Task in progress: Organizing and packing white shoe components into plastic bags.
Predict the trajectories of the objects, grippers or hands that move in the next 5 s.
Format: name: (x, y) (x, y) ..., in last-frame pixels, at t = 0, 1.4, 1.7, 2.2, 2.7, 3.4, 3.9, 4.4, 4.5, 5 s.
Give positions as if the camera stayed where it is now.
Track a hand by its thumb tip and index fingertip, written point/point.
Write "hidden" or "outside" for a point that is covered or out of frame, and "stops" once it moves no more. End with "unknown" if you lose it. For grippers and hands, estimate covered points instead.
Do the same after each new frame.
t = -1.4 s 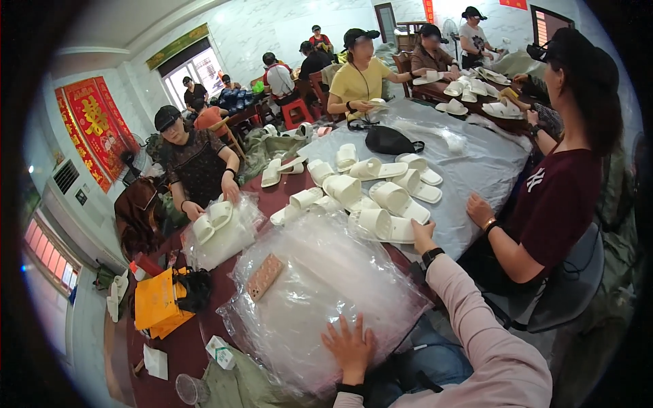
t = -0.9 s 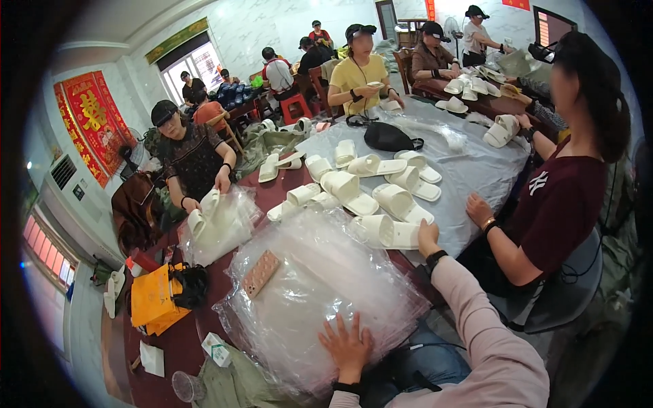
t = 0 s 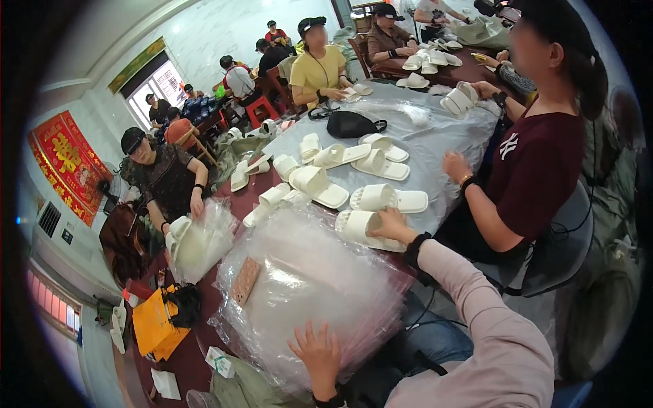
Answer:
pair of white slippers: (380, 212) (332, 349) (341, 336) (343, 322) (310, 325) (272, 310) (244, 359) outside outside outside
clear plastic bag: (306, 296) (300, 290) (295, 300) (294, 304) (305, 310) (293, 315) (220, 385) outside outside outside
left hand: (335, 337)/(325, 323) (321, 327)/(312, 307) (337, 335)/(324, 310) (356, 331)/(342, 311) (391, 347)/(390, 325) (362, 366)/(341, 349) (190, 389)/(181, 377) outside outside outside
right hand: (373, 234)/(378, 216) (390, 348)/(368, 339) (386, 326)/(371, 313) (389, 325)/(384, 312) (360, 323)/(357, 306) (317, 314)/(309, 301) (327, 336)/(305, 318) (340, 317)/(324, 300) stops

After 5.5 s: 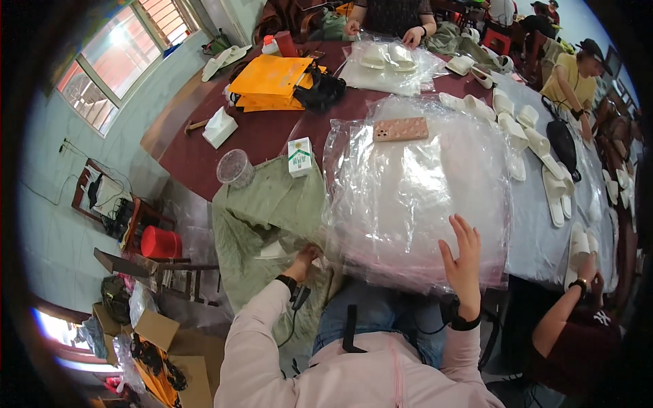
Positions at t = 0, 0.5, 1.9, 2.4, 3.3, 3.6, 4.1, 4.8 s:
pair of white slippers: (280, 250) (276, 231) (265, 240) (265, 240) (265, 240) (265, 240) hidden hidden
clear plastic bag: (283, 252) (276, 234) (276, 243) (276, 243) (276, 243) (276, 243) hidden hidden
green woven sack: (267, 243) (267, 243) (274, 252) (276, 259) (275, 260) (279, 262) (289, 263) (299, 222)
small white and green carton: (300, 157) (300, 157) (300, 157) (300, 157) (300, 157) (300, 157) (298, 170) (312, 166)
left hand: (319, 251)/(323, 249) (304, 244)/(299, 238) (278, 338)/(272, 341) (324, 324)/(325, 320) (225, 338)/(219, 335) (244, 330)/(240, 326) (295, 191)/(290, 167) (421, 252)/(436, 225)
right hand: (447, 243)/(457, 219) (461, 255)/(472, 230) (424, 270)/(431, 243) (337, 308)/(335, 307) (348, 308)/(351, 307) (350, 304)/(352, 303) (339, 302)/(341, 301) (474, 234)/(475, 220)

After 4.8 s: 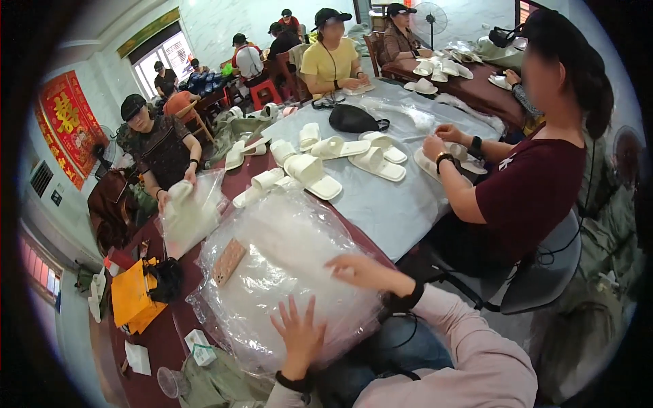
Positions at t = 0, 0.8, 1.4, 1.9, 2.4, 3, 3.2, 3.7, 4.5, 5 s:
pair of white slippers: (380, 157) (380, 158) (374, 182) (385, 210) (385, 213) (342, 348) (340, 358) (353, 315) (321, 289) (308, 277)
left hand: (322, 325)/(307, 301) (340, 320)/(327, 302) (340, 318)/(326, 298) (337, 315)/(322, 296) (310, 326)/(303, 308) (310, 325)/(302, 303) (307, 324)/(298, 305) (321, 329)/(309, 304) (331, 338)/(315, 322) (316, 338)/(299, 319)
right hand: (335, 278)/(327, 267) (384, 184)/(392, 167) (379, 226)/(382, 202) (401, 239)/(393, 215) (391, 208)/(391, 203) (365, 348)/(350, 328) (364, 358)/(350, 345) (370, 321)/(364, 309) (343, 306)/(341, 291) (311, 290)/(310, 267)

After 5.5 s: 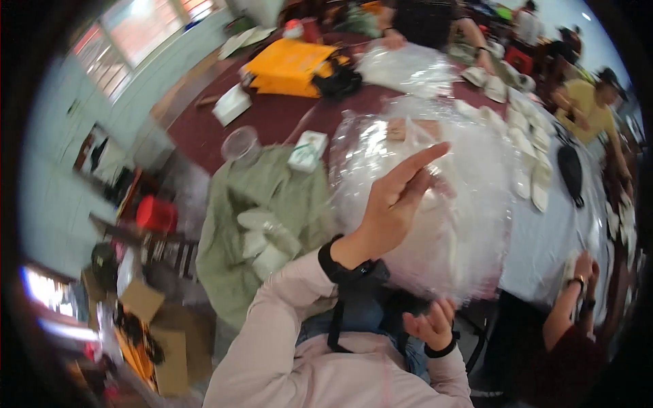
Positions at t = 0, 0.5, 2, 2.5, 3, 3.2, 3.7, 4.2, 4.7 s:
pair of white slippers: (423, 240) (248, 247) (280, 245) stops
pair of white slippers: (581, 285) (581, 285) (581, 285) (534, 204) (524, 202) (543, 207) (492, 324) (435, 324) (413, 331)
clear plastic bag: (420, 230) (233, 240) (281, 248) stops
left hand: (426, 180)/(435, 141) (177, 189)/(180, 164) (412, 262)/(425, 241) (409, 265)/(423, 244) (412, 267)/(426, 246) (424, 266)/(436, 244) (402, 249)/(429, 219) (383, 234)/(395, 207) (421, 243)/(437, 229)
right hand: (405, 316)/(415, 310) (431, 261)/(455, 239) (513, 194)/(514, 201) (532, 198)/(548, 208) (518, 206)/(526, 211) (546, 212)/(545, 220) (497, 329)/(504, 309) (441, 340)/(444, 324) (421, 354)/(422, 332)

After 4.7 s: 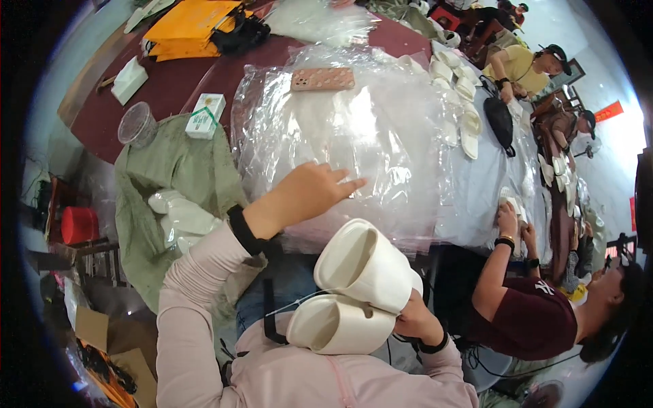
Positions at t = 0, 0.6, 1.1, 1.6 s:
pair of white slippers: (355, 294) (385, 268) (381, 254) (370, 205)
clear plastic bag: (335, 158) (342, 162) (339, 164) (346, 172)
left hand: (344, 198)/(360, 181) (374, 232)/(384, 200) (384, 243)/(396, 207) (383, 263)/(410, 242)
right hand: (371, 319)/(366, 297) (375, 288)/(382, 266) (364, 273)/(373, 253) (361, 243)/(374, 225)

